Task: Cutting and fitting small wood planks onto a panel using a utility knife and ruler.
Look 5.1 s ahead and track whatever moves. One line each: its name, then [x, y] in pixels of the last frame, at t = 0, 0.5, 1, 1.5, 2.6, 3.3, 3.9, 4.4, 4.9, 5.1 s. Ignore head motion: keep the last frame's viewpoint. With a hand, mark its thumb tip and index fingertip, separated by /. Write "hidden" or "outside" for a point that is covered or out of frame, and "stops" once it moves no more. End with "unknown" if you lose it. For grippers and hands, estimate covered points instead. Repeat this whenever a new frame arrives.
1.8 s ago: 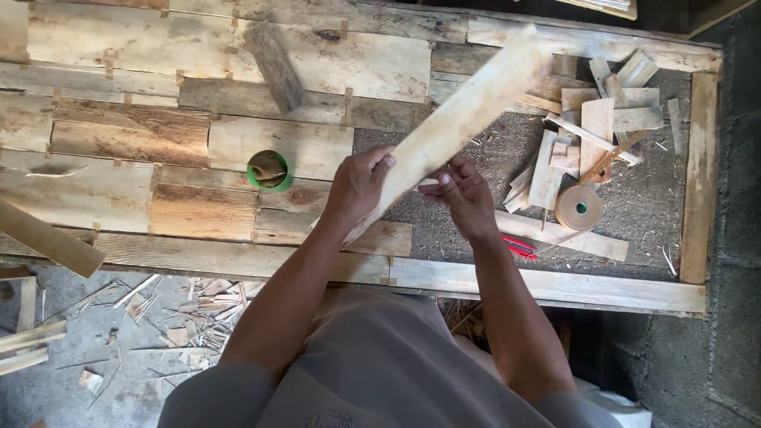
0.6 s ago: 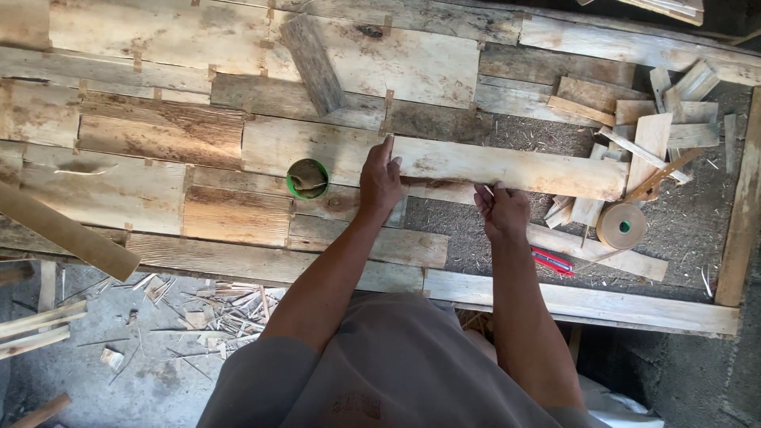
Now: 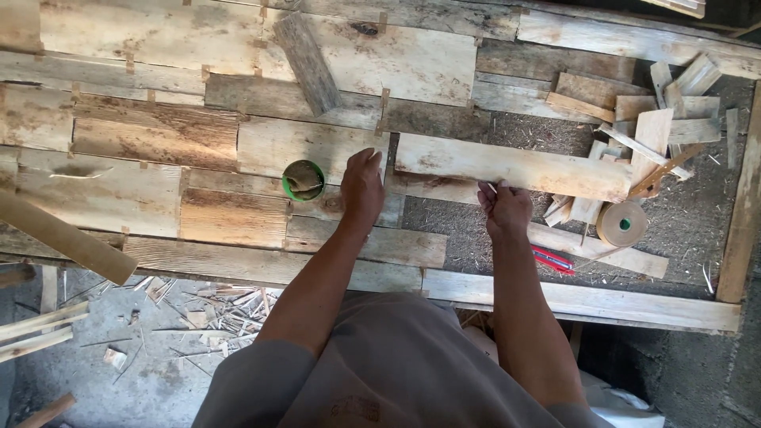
long pale wood plank: [512, 168] [507, 161] [502, 159] [494, 159] stops
left hand: [375, 169]/[377, 153] [371, 185]/[382, 163] [371, 186]/[387, 161] [372, 183]/[386, 162] [377, 180]/[384, 157] [380, 180]/[388, 155] [379, 181]/[388, 159] [377, 182]/[388, 156] [391, 169]/[392, 150] [384, 183]/[397, 154]
right hand: [505, 180]/[501, 176] [495, 174]/[493, 174] [493, 173]/[490, 172] [492, 174]/[486, 176] [514, 179]/[516, 146] [513, 178]/[515, 146] [514, 180]/[515, 150] [515, 179]/[514, 149] [522, 179]/[514, 151] [523, 186]/[516, 151]

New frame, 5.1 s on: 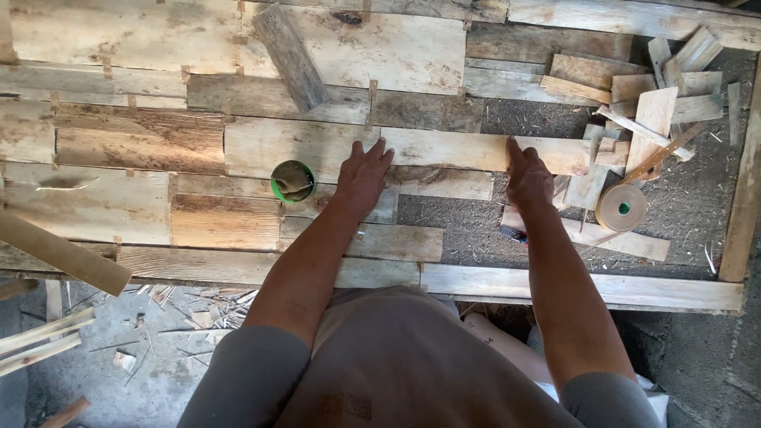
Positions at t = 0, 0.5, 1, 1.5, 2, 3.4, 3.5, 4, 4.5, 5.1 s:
left hand: [376, 178]/[388, 147] [377, 190]/[390, 149] [378, 191]/[389, 148] [378, 190]/[389, 148] [378, 189]/[389, 147] [419, 217]/[414, 181] [419, 219]/[414, 181] [415, 224]/[413, 183] [410, 213]/[399, 176] [394, 205]/[383, 176]
right hand: [519, 174]/[511, 138] [473, 205]/[499, 167] [472, 200]/[497, 171] [483, 186]/[502, 166] [485, 171]/[493, 147] [466, 186]/[489, 143] stops

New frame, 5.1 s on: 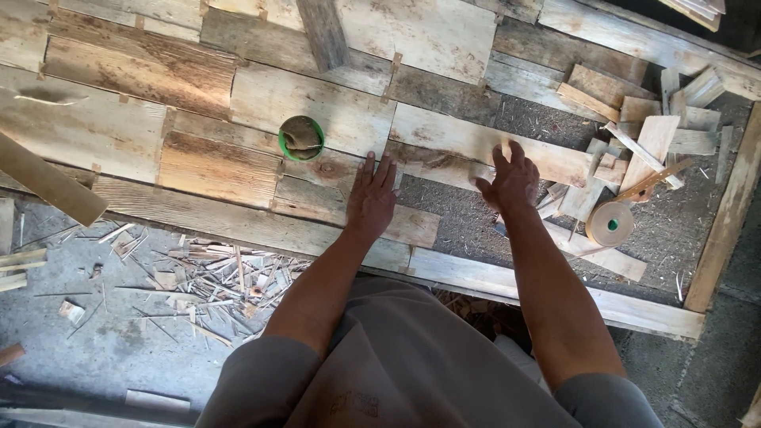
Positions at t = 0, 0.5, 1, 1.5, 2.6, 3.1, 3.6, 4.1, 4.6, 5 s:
right hand: [472, 184]/[498, 146] [471, 182]/[497, 144] [492, 184]/[498, 148] [482, 188]/[496, 148] [478, 190]/[498, 147] [478, 196]/[498, 151] [476, 195]/[489, 162] stops

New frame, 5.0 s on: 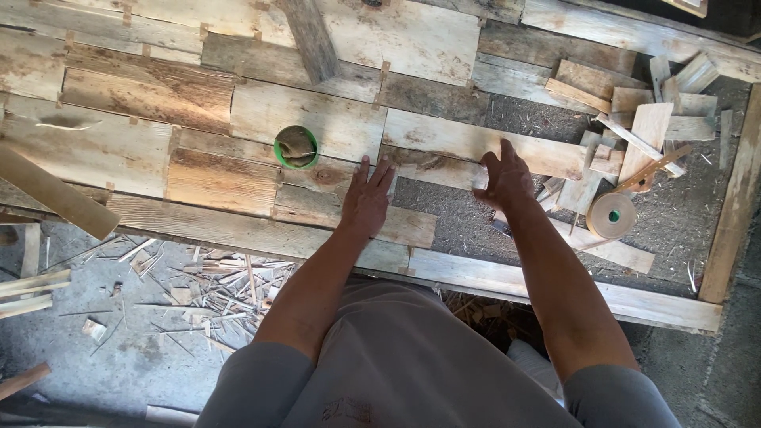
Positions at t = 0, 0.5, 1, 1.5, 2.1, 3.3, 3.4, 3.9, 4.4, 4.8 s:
thin metal ruler: [640, 144] [640, 144] [640, 144] [640, 144] [640, 144] [631, 157] [635, 158] [676, 144] [509, 156] [501, 154]
left hand: [390, 198]/[392, 166] [388, 197]/[391, 167] [387, 198]/[391, 167] [421, 182]/[430, 166] [445, 175]/[466, 161] [442, 173]/[463, 159] [443, 173]/[464, 159] [449, 173]/[464, 159] stops
right hand: [475, 194]/[484, 161] [474, 194]/[485, 160] [472, 193]/[488, 156] [471, 193]/[487, 156] [473, 193]/[487, 153] [617, 149]/[615, 152] [616, 152]/[618, 157] [668, 150]/[662, 148] [490, 201]/[493, 189] [478, 195]/[491, 189]

